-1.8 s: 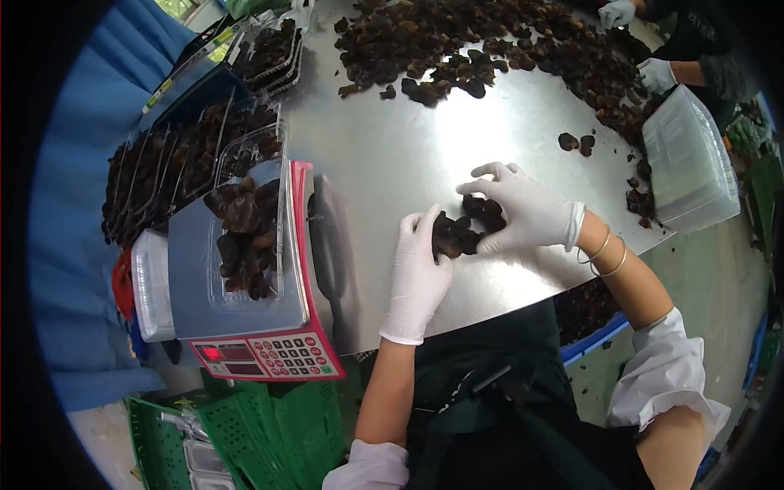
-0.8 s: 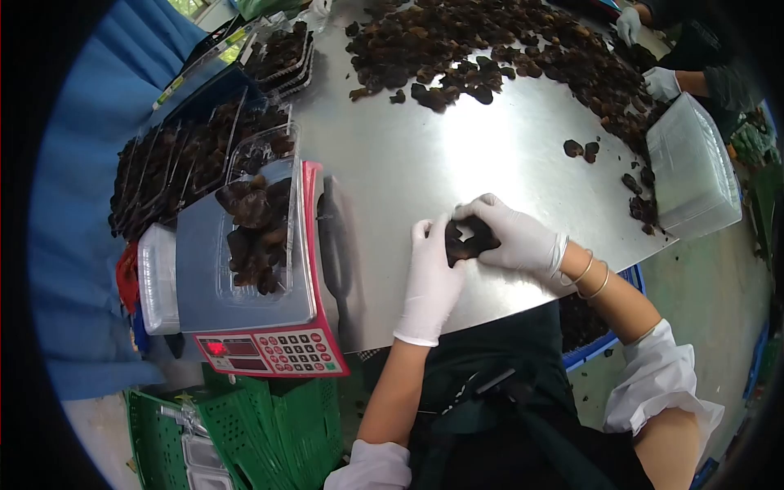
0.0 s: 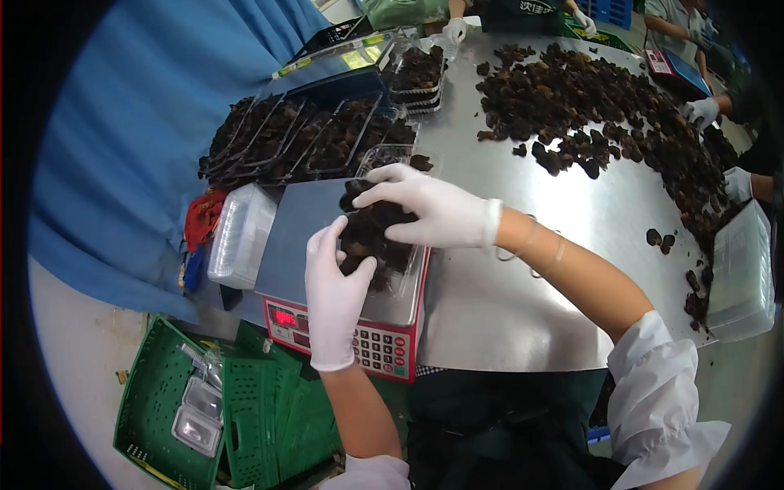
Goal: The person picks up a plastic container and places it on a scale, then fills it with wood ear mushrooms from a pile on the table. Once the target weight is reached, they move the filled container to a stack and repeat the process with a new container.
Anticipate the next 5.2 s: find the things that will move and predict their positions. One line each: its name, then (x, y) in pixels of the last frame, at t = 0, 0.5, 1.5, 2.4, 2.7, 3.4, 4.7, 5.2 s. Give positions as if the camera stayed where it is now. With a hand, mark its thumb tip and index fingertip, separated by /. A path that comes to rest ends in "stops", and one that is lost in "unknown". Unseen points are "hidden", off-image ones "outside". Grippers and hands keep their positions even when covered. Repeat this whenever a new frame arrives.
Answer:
dark wood ear mushroom: hidden hidden hidden hidden hidden hidden (559, 254) (572, 267)
clump of dark wood ear mushrooms: hidden hidden hidden (526, 88) (520, 96) (606, 206) (589, 241) (602, 246)
left hand: (366, 262)/(344, 221) (568, 318)/(583, 292) (578, 331)/(589, 312) (544, 227)/(548, 213) (546, 227)/(550, 213) (550, 215)/(539, 194) (520, 258)/(531, 237) (572, 276)/(581, 254)
right hand: (395, 229)/(365, 206) (601, 205)/(620, 184) (697, 340)/(692, 341) (521, 98)/(532, 77) (513, 116)/(510, 101) (615, 211)/(610, 181) (594, 258)/(592, 253) (651, 322)/(658, 302)

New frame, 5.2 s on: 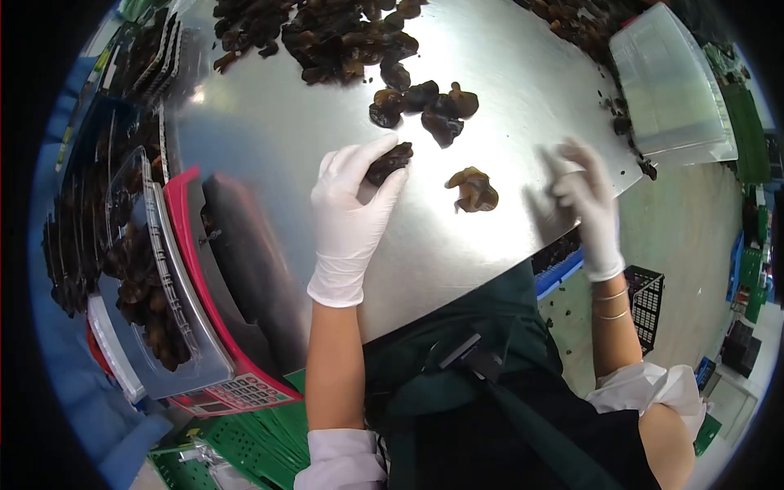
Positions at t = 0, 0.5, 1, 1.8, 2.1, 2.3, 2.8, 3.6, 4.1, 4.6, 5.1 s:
handful of wood ear mushrooms: hidden hidden (400, 187) (342, 217) (344, 227) (344, 227) (365, 220) (353, 223) stops
light brown wood ear mushroom: (473, 190) (334, 212) (326, 213) (319, 227) (357, 189) (590, 143) (629, 158) stops
dark wood ear mushroom: (390, 163) (316, 185) (313, 189) (313, 189) (313, 189) (313, 189) (313, 189) (306, 199) (262, 186) (244, 198) (259, 192)
ragged black wood ear mushroom: hidden hidden hidden hidden hidden hidden hidden hidden (376, 40) (371, 49) (459, 97)
left hand: (398, 174)/(394, 138) (306, 193)/(290, 165) (266, 195)/(281, 166) (245, 204)/(268, 173) (239, 209)/(264, 178) (250, 202)/(272, 176) (281, 190)/(287, 173) (305, 200)/(301, 191) (258, 202)/(253, 188) (237, 220)/(235, 203) (250, 213)/(248, 196)
right hand: (563, 181)/(561, 148) (440, 144)/(428, 95) (441, 113)/(445, 61) (347, 239)/(315, 202) (375, 194)/(370, 176) (598, 144)/(595, 129) (402, 220)/(382, 166) (424, 128)/(400, 102) (356, 164)/(324, 160) (358, 62)/(350, 41) (497, 98)/(444, 90)

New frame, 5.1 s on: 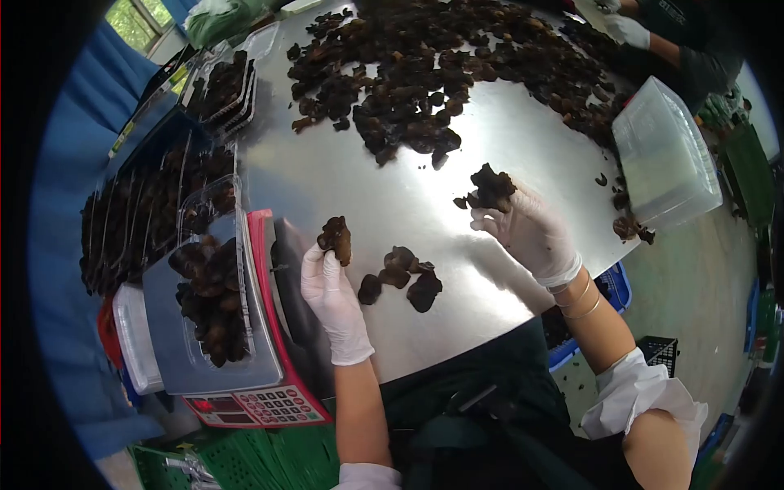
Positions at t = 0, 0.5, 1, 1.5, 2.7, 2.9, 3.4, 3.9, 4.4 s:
handful of wood ear mushrooms: (402, 278) (402, 278) (402, 278) (402, 278) (391, 267) (389, 265) (393, 268) stops
dark wood ear mushroom: (336, 239) (354, 238) (370, 244) (371, 254) hidden hidden hidden hidden hidden
ragged black wood ear mushroom: (490, 189) (585, 154) stops
left hand: (328, 253)/(328, 240) (350, 251)/(344, 238) (361, 255)/(360, 240) (338, 244)/(329, 227) (337, 248)/(328, 226) (338, 246)/(332, 222) (340, 246)/(334, 217) (358, 248)/(349, 219) (396, 321)/(314, 276)
right hand: (514, 191)/(481, 185) (581, 232)/(561, 211) (396, 260)/(387, 220) (380, 161)/(382, 129) (422, 238)/(404, 216) (396, 245)/(376, 214) (499, 138)/(446, 140) (448, 310)/(424, 229) (462, 318)/(432, 214)

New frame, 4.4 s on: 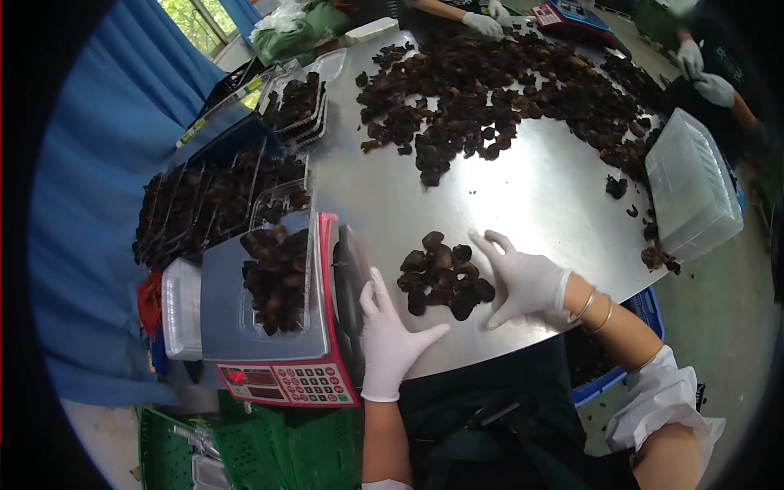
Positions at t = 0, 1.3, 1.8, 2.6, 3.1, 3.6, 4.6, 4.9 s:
clear plastic tray: hidden hidden hidden (166, 319) (166, 319) (179, 309) (180, 306) (176, 312)
handful of wood ear mushrooms: (443, 277) (259, 227) hidden hidden hidden hidden hidden hidden
few brown wood ear mushrooms: hidden hidden hidden hidden hidden hidden (269, 292) (250, 281)
left hand: (436, 320)/(371, 271) (236, 235)/(234, 215) (256, 224)/(249, 200) (179, 326)/(175, 308) (189, 323)/(186, 310) (188, 319)/(185, 324) stops
right hand: (494, 324)/(477, 230) (288, 222)/(248, 192) (266, 192)/(255, 168) (399, 183)/(380, 168) (372, 195)/(376, 195) (270, 247)/(244, 232) (278, 307)/(265, 296) (255, 296)/(247, 284)

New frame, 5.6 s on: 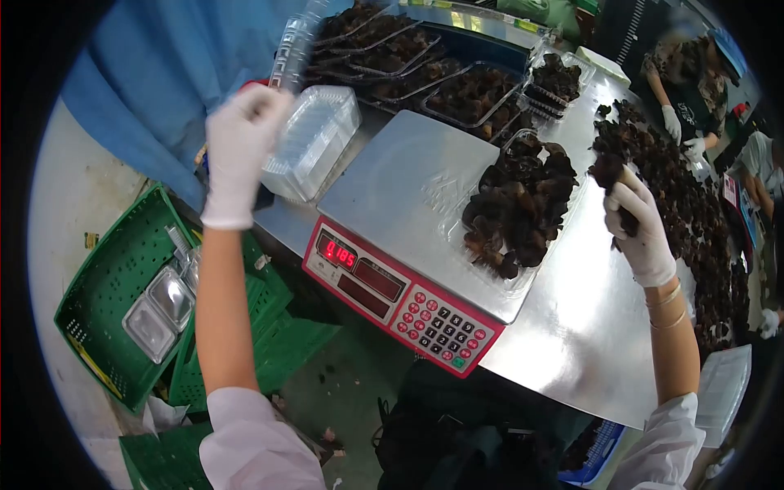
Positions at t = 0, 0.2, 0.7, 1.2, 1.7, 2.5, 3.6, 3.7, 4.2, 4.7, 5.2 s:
clear plastic tray full of mushrooms: (518, 208) (518, 208) (518, 208) (518, 208) (518, 208) (518, 208) (515, 167) (496, 122) (439, 84) (447, 93) (447, 93)
clear plastic tray: (294, 49) (379, 165) (381, 171) (368, 139) (363, 141) (381, 194) (381, 194) (381, 194) (381, 194) (381, 194) (388, 196)
few brown wood ear mushrooms: (612, 184) (491, 144) (440, 169) (424, 130) (370, 139) (407, 192) stops
left hand: (285, 99)/(278, 113) (382, 212)/(366, 217) (399, 231)/(385, 235) (375, 207)/(376, 201) (353, 203)/(355, 191) (521, 210)/(524, 166) (463, 169)/(462, 166) (447, 119)/(445, 117) (400, 74)/(399, 70) (406, 85)/(400, 74) (362, 171)/(368, 161)
right hand: (615, 185)/(611, 192) (502, 162)/(498, 142) (453, 199)/(436, 181) (449, 148)/(444, 120) (502, 158)/(499, 151) (513, 270)/(517, 215) (574, 146)/(573, 155) (559, 103)/(555, 112) (476, 68)/(483, 79) (508, 89)/(514, 105) (615, 297)/(608, 300)

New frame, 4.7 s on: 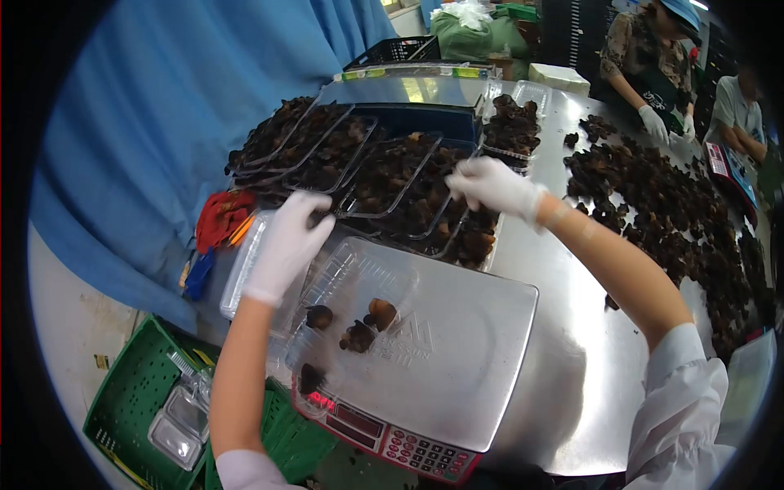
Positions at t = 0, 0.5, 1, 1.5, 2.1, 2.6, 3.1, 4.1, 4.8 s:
clear plastic tray: (349, 321) (353, 332) (398, 343) stops
clump of dark wood ear mushrooms: hidden (623, 279) (623, 279) (623, 279) (622, 273) (643, 342) (604, 387) stops
dark wood ear mushroom: hidden hidden hidden hidden hidden hidden (603, 413) (603, 413) (622, 410)
left hand: (332, 223)/(326, 207) (312, 333)/(317, 318) (610, 405)/(622, 390) (615, 360)/(622, 345) (616, 358)/(617, 328) (618, 348)/(616, 319) (580, 344)/(581, 319) (575, 332)/(577, 316) (595, 349)/(599, 339)
right hand: (450, 184)/(462, 198) (611, 369)/(606, 371) (610, 363)/(620, 325) (695, 342)/(711, 327) (622, 262)/(626, 253) (664, 347)/(667, 328) (622, 382)/(620, 363) (654, 308)/(649, 303) (625, 418)/(628, 407)

